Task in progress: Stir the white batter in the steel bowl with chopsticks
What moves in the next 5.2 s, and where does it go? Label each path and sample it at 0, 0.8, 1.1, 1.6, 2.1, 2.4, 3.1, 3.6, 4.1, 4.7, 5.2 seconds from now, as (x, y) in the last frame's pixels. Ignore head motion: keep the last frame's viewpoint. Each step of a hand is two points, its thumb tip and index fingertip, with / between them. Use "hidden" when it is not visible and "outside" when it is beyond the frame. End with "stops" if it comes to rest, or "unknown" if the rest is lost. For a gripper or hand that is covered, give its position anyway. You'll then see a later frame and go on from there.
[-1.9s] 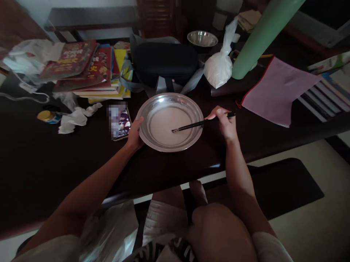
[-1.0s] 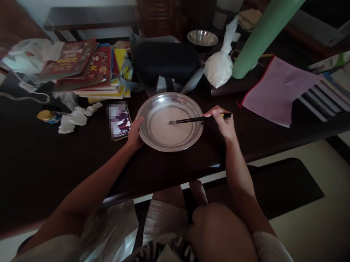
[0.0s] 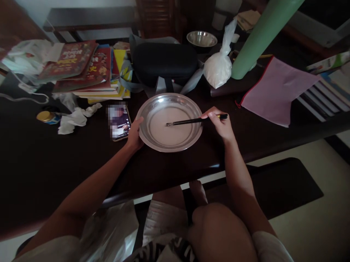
right hand: (209, 113)/(203, 120) (215, 109)/(208, 118) (214, 110)/(206, 118) (213, 110)/(206, 120) (207, 115)/(201, 121) (210, 113)/(203, 122) (213, 110)/(206, 120) (206, 115)/(200, 122) (213, 110)/(206, 118) (209, 114)/(202, 121) (215, 109)/(207, 118)

